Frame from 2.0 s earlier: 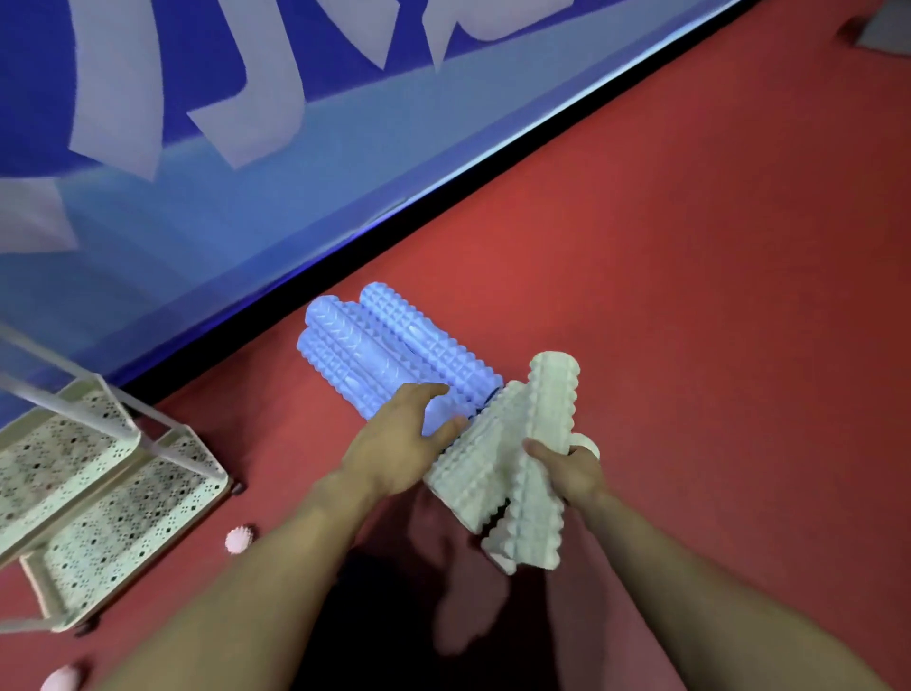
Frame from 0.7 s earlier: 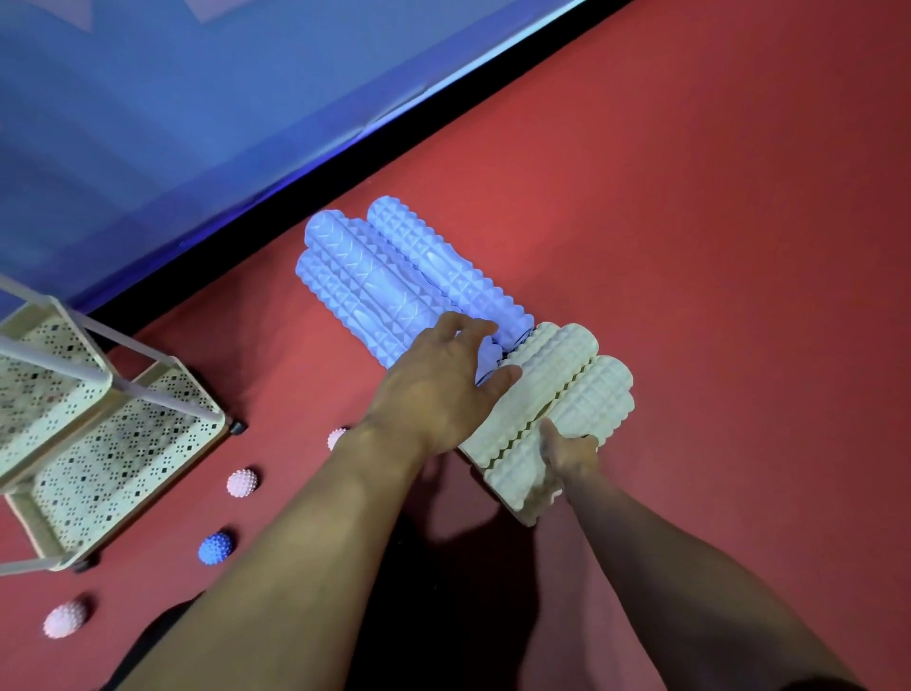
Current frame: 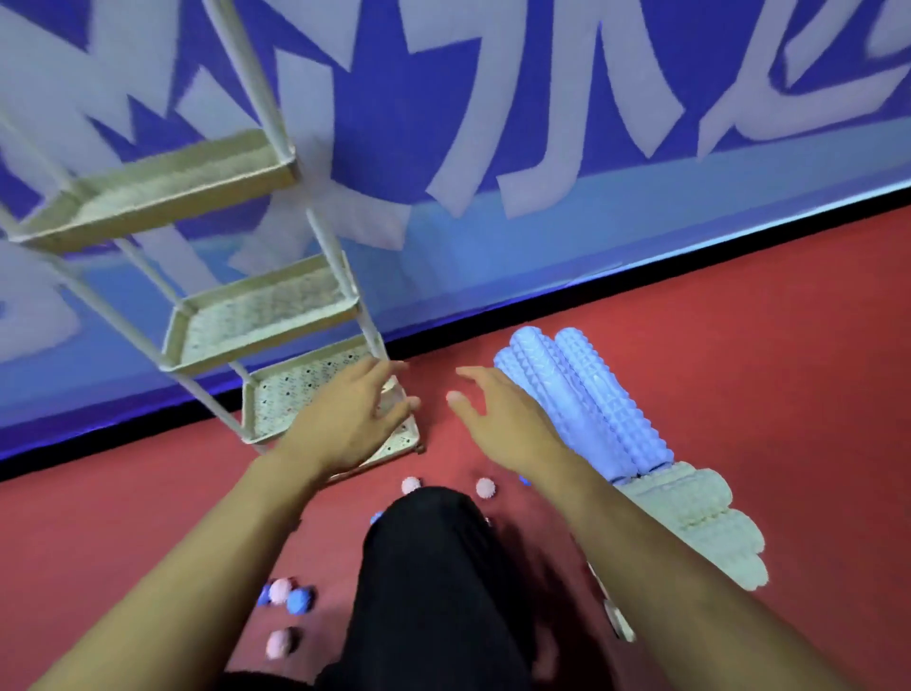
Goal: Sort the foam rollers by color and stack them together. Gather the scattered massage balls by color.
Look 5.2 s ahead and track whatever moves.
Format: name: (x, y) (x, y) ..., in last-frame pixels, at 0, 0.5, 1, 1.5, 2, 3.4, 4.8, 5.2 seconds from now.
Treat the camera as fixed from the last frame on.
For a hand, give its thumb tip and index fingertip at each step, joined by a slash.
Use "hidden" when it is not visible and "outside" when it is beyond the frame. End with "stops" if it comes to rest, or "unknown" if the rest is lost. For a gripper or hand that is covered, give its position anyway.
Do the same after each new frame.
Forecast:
pink spiky massage ball: hidden outside outside outside outside (319, 555) (246, 548) (360, 549)
blue spiky massage ball: hidden hidden outside outside outside (369, 529) (334, 522) (398, 527)
left hand: (422, 398)/(407, 371) (158, 580)/(151, 530) (230, 628)/(226, 592) (361, 663)/(354, 658) outside (330, 546)/(323, 560) (254, 554)/(239, 549) (363, 551)/(353, 546)
right hand: (452, 393)/(458, 368) (205, 544)/(220, 500) (264, 592)/(278, 557) outside/(440, 683) outside (366, 550)/(375, 538) (320, 545)/(336, 519) (389, 540)/(402, 521)

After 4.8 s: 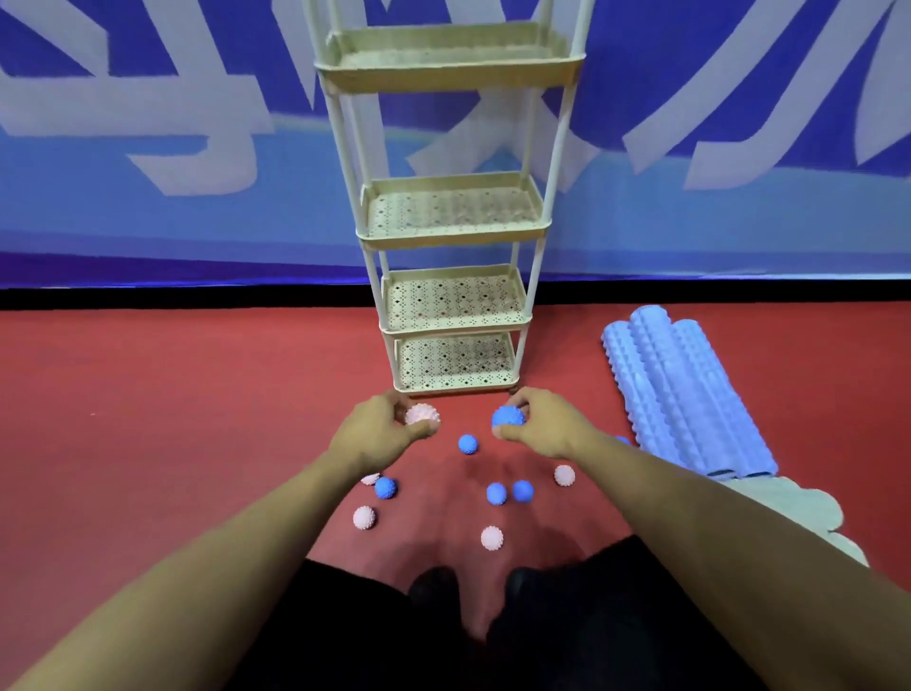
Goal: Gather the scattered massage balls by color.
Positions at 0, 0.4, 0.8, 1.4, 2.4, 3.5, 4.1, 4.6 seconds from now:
pink spiky massage ball: (564, 474) (564, 474) (564, 474) (564, 474) (564, 474) (564, 474) (555, 465) (548, 458)
pink spiky massage ball: (491, 537) (491, 537) (491, 537) (491, 537) (491, 537) (507, 450) (499, 450) (499, 450)
pink spiky massage ball: (421, 417) (453, 455) (469, 468) stops
blue spiky massage ball: (386, 487) (386, 487) (386, 487) (386, 487) (386, 487) (436, 460) (453, 452) (453, 452)
blue spiky massage ball: (522, 490) (522, 490) (521, 490) (519, 490) (506, 475) stops
blue spiky massage ball: (508, 419) (494, 451) (491, 466) stops
left hand: (439, 423)/(415, 416) (458, 462)/(447, 456) (474, 481)/(463, 471) (466, 447)/(463, 426) (489, 493)/(481, 473) (444, 469)/(434, 460) (414, 455)/(397, 448) (386, 474)/(363, 471)
right hand: (491, 435)/(505, 417) (485, 460)/(496, 448) (483, 475)/(489, 462) (497, 488)/(509, 471) (501, 479)/(505, 465) (498, 452)/(505, 444) (530, 446)/(545, 440) (536, 458)/(544, 450)

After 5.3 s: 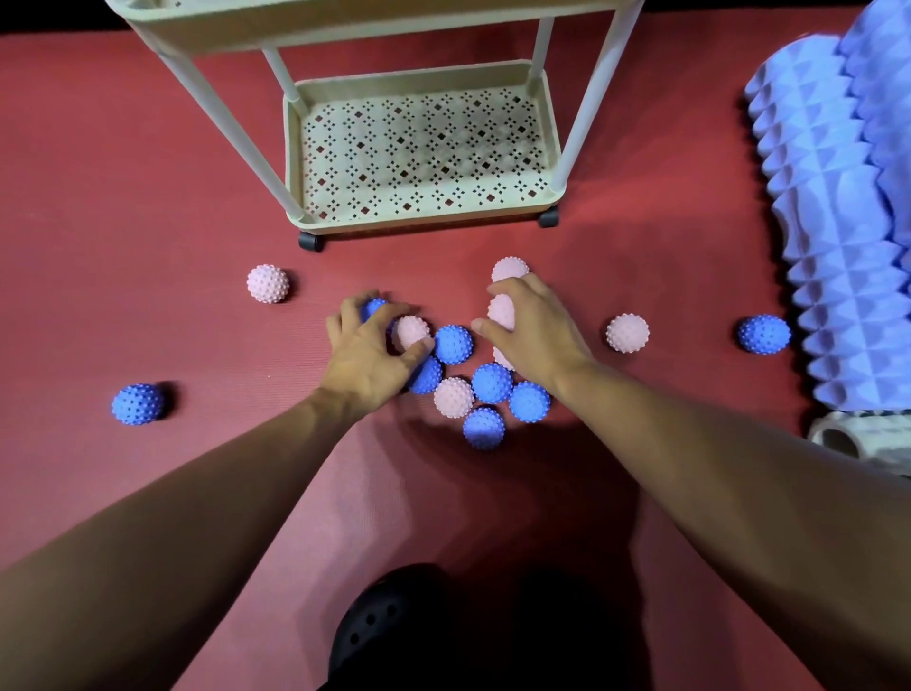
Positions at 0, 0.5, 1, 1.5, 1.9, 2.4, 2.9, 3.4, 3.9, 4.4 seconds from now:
pink spiky massage ball: (268, 284) (268, 284) (268, 284) (268, 284) (274, 282) (524, 305) (551, 323) (540, 313) stops
pink spiky massage ball: (411, 335) (422, 334) (422, 334) (422, 334) (422, 334) (422, 334) (469, 332) (526, 330) (570, 329) (570, 329)
pink spiky massage ball: (626, 332) (626, 332) (626, 332) (630, 330) (601, 325) (637, 325) (581, 355) (589, 366) (598, 377) (598, 377)
pink spiky massage ball: (503, 312) (486, 327) (491, 322) (491, 322) (491, 322) (491, 322) (491, 322) (493, 276) (594, 271) (594, 271)
pink spiky massage ball: (503, 358) (503, 358) (503, 358) (503, 358) (503, 358) (503, 358) (503, 358) (544, 351) (577, 349) (577, 349)
pink spiky massage ball: (454, 398) (454, 398) (454, 398) (454, 398) (454, 398) (454, 398) (454, 398) (485, 405) (533, 449) (541, 438)
blue spiky massage ball: (374, 311) (387, 327) (381, 324) (381, 324) (381, 324) (381, 324) (381, 324) (492, 315) stops
blue spiky massage ball: (424, 375) (424, 375) (424, 375) (424, 375) (424, 375) hidden hidden hidden (480, 379) (511, 398)
blue spiky massage ball: (453, 343) (453, 343) (453, 343) (453, 343) (453, 343) (477, 355) (497, 365) (514, 373) (568, 394) (568, 394)
blue spiky massage ball: (484, 427) (484, 427) (484, 427) (484, 427) (484, 427) (484, 427) (484, 427) (484, 427) (484, 427) (517, 485)
blue spiky massage ball: (763, 335) (763, 335) (753, 327) (684, 315) (640, 309) (678, 322) (605, 333) (607, 325) (606, 336) (606, 336)
left hand: (427, 339)/(412, 310) (392, 337)/(385, 296) (346, 318)/(334, 301) (351, 318)/(340, 303) (308, 304)/(286, 268) (534, 315)/(525, 287) (488, 300)/(485, 280) (498, 329)/(475, 293) (500, 356)/(448, 308) (548, 492)/(541, 448)
right hand: (478, 319)/(491, 289) (498, 331)/(494, 299) (725, 316)/(754, 322) (621, 348)/(647, 320) (584, 338)/(608, 319) (616, 331)/(645, 319) (573, 376)/(587, 318) (538, 333)/(552, 292) (619, 381)/(650, 355) (644, 396)/(649, 402)

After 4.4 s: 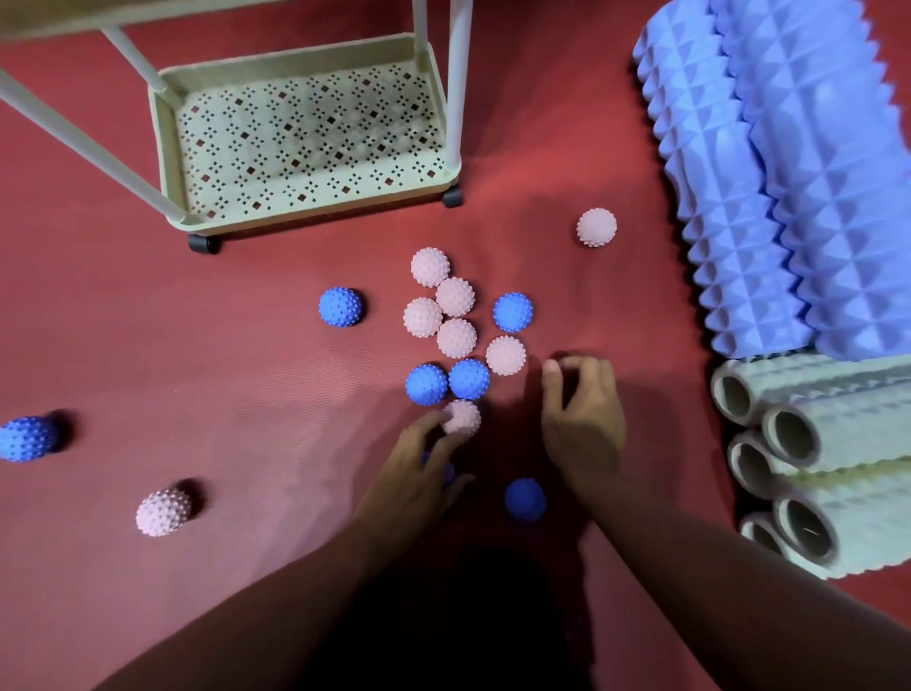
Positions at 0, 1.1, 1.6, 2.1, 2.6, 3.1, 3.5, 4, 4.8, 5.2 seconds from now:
pink spiky massage ball: (164, 511) (164, 511) (164, 511) (164, 511) (164, 511) (164, 511) (164, 511) (164, 511) (324, 302) (529, 283)
pink spiky massage ball: (596, 227) (596, 227) (609, 205) (499, 269) (483, 283) (496, 273) (504, 267) stops
pink spiky massage ball: (430, 266) (430, 266) (430, 266) (430, 266) (430, 266) (457, 258) (467, 258) stops
blue spiky massage ball: (26, 437) (26, 437) (26, 437) (26, 437) (26, 437) (26, 437) (26, 437) (91, 454) (332, 345) (375, 328)
blue spiky massage ball: (340, 306) (340, 306) (328, 281) (401, 302) (408, 298) stops
blue spiky massage ball: (427, 383) (420, 367) stops
blue spiky massage ball: (440, 469) hidden (408, 420) stops
blue spiky massage ball: (525, 499) (513, 400) stops
left hand: (470, 471)/(460, 429) (442, 377)/(413, 356) (374, 295)/(338, 268) (408, 302)/(402, 283) (440, 280)/(449, 265) (432, 281)/(424, 264) (147, 350)/(142, 332) (97, 463)/(110, 451) (334, 291)/(349, 300) (387, 331)/(375, 304)
right hand: (553, 366)/(561, 372) (534, 352)/(547, 364) (597, 225)/(609, 190) (493, 285)/(494, 260) (465, 283)/(477, 268) (449, 271)/(454, 245) (351, 304)/(356, 268) (272, 390)/(278, 352) (334, 318)/(339, 296) (527, 284)/(542, 270)

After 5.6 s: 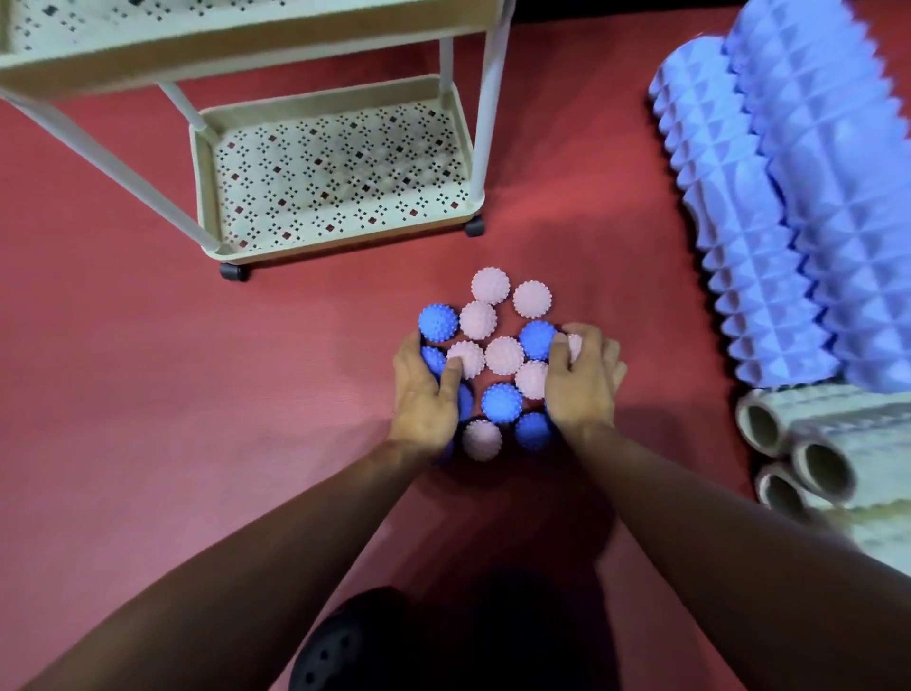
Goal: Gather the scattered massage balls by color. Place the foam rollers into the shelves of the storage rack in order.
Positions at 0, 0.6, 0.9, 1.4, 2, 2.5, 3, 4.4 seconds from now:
left hand: (455, 362)/(423, 334) (458, 346)/(424, 297) unknown
right hand: (562, 343)/(564, 334) (632, 341)/(623, 294) unknown

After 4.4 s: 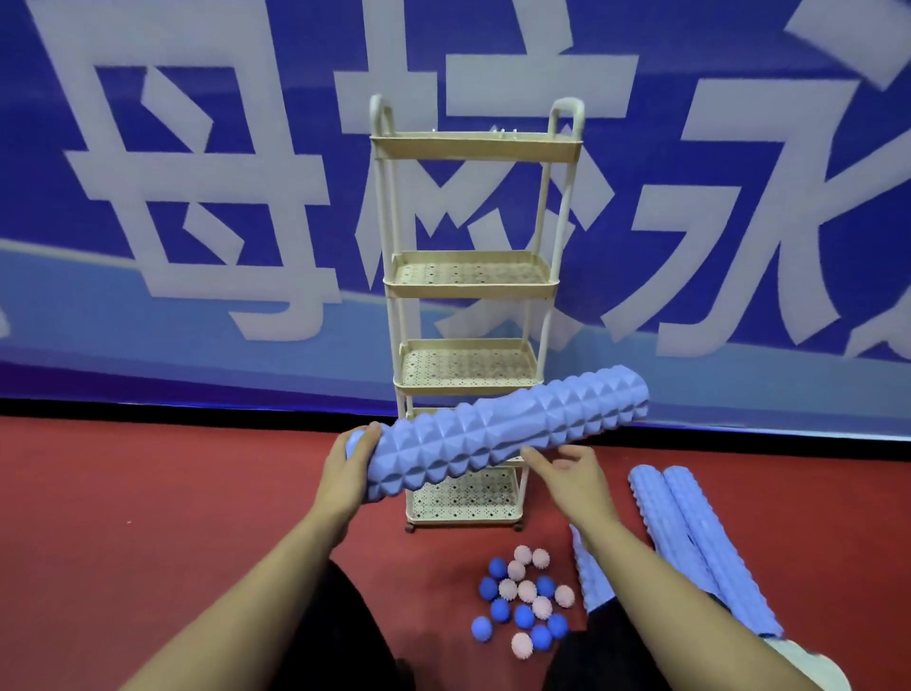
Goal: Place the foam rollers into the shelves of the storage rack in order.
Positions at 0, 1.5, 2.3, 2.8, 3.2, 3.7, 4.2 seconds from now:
blue foam roller: (498, 430) (482, 499) (499, 515) (474, 506) (466, 508) (446, 498) (427, 489)
left hand: (382, 427)/(395, 450) (409, 444)/(408, 444) (396, 480)/(393, 478) (416, 502)/(402, 476) (414, 504)/(403, 465) (397, 499)/(375, 466) (390, 484)/(354, 449)
right hand: (519, 450)/(547, 455) (566, 489)/(561, 509) (553, 502)/(579, 534) (524, 499)/(532, 511) (518, 506)/(529, 524) (496, 501)/(503, 513) (481, 502)/(522, 499)

